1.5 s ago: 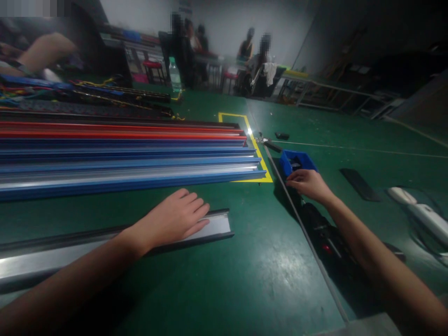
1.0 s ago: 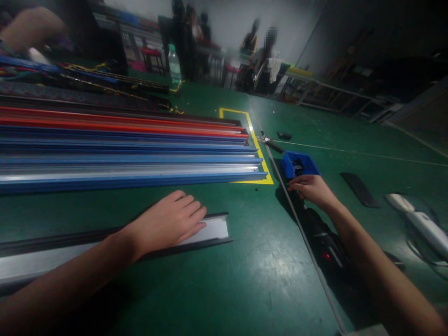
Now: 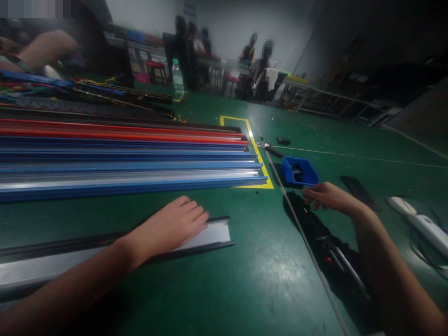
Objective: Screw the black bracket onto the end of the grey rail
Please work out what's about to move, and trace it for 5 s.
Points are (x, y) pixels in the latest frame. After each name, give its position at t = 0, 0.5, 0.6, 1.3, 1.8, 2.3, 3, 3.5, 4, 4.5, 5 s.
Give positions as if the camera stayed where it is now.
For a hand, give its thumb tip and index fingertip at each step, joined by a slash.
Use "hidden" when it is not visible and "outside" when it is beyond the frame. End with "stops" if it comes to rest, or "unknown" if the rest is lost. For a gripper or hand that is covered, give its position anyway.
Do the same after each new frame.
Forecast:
black cordless drill: (332, 250) (332, 250) (332, 250) (331, 256) (334, 241) (339, 217) (337, 222) (341, 222) (335, 223) (334, 229) (345, 224)
small screw: hidden hidden hidden hidden hidden (241, 168) (254, 190) (246, 194) (235, 198) (228, 210) (244, 194)
left hand: (205, 224)/(203, 220) (207, 224)/(205, 222) (206, 224)/(205, 222) (206, 221)/(205, 222) (202, 219)/(201, 224) (207, 225)/(207, 219) (288, 170)/(288, 166) (298, 172)/(299, 169) (298, 173)/(295, 164) (291, 178)/(293, 173) (289, 144)/(284, 148)
right hand: (300, 192)/(306, 201) (374, 271)/(342, 245) (365, 269)/(336, 248) (363, 249)/(345, 243) unknown

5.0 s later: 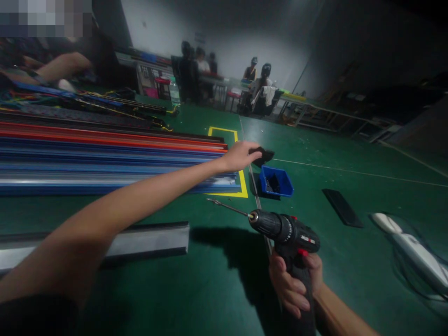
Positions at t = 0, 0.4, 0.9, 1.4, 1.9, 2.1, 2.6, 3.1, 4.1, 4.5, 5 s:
black cordless drill: (294, 234) (290, 234) (284, 227) (279, 226) (278, 225) (277, 225) (274, 220) (250, 208) (252, 216) (254, 218) (259, 220)
black bracket: (258, 155) (200, 213) (199, 236) (194, 239) (187, 238) (187, 239) (180, 237) (175, 235) (166, 228) stops
small screw: (212, 201) (216, 202) (220, 189) (215, 190) (211, 193) (211, 192) (216, 184) (195, 176) (185, 193) (178, 206) (175, 227)
left hand: (260, 154)/(258, 158) (210, 216)/(212, 216) (201, 227)/(202, 231) (196, 229)/(198, 233) (189, 219)/(195, 229) (191, 229)/(199, 219) (191, 249)/(193, 240) (173, 241)/(178, 230) (164, 240)/(172, 214) (164, 240)/(171, 215) (159, 251)/(171, 212)
right hand: (303, 253)/(283, 267) (298, 249)/(281, 262) (292, 242)/(277, 253) (286, 239)/(271, 250) (285, 239)/(269, 250) (284, 239)/(270, 250) (286, 231)/(271, 239) (258, 219)/(244, 225) (255, 236)/(243, 236) (263, 244)/(247, 244) (271, 231)/(254, 248)

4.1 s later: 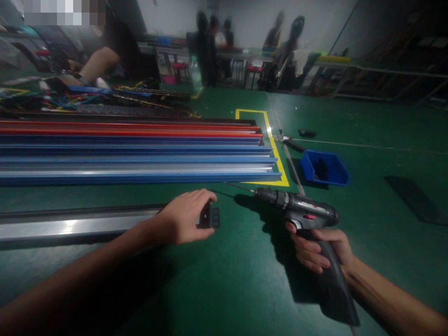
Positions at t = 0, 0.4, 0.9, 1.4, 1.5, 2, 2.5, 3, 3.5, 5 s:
black cordless drill: (307, 209) (310, 212) (314, 214) (312, 220) (312, 221) (311, 220) (309, 220) (308, 221) (308, 223) (304, 220)
small screw: (226, 183) (221, 196) (219, 216) (221, 220) (219, 221) (220, 222) (221, 224) (221, 225) (221, 227) hidden
left hand: (212, 228)/(215, 203) (212, 228)/(215, 204) (209, 238)/(214, 202) (207, 210)/(217, 211) (207, 210)/(215, 213) (207, 210)/(220, 209) (207, 213)/(219, 213) (208, 213)/(219, 214) (210, 214)/(217, 217) (213, 213)/(217, 216)
right hand: (313, 231)/(297, 230) (326, 242)/(303, 239) (331, 227)/(311, 244) (326, 254)/(305, 249) (327, 257)/(305, 251) (328, 261)/(303, 251) (328, 261)/(302, 251) (329, 263)/(301, 252) (330, 267)/(300, 254) (323, 258)/(295, 250)

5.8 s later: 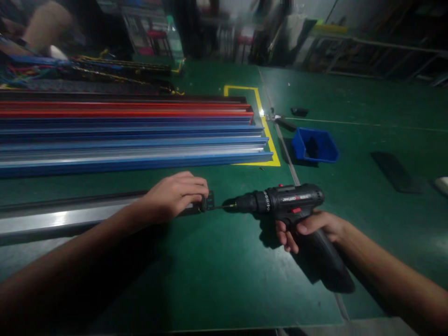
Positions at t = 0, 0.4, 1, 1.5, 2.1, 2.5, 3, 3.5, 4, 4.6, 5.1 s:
right hand: (304, 232)/(283, 232) (304, 233)/(283, 232) (303, 222)/(282, 232) (301, 231)/(282, 232) (301, 230)/(283, 232) (300, 229)/(284, 234) (299, 229)/(284, 232) (300, 230)/(282, 234) (299, 228)/(282, 233) stops

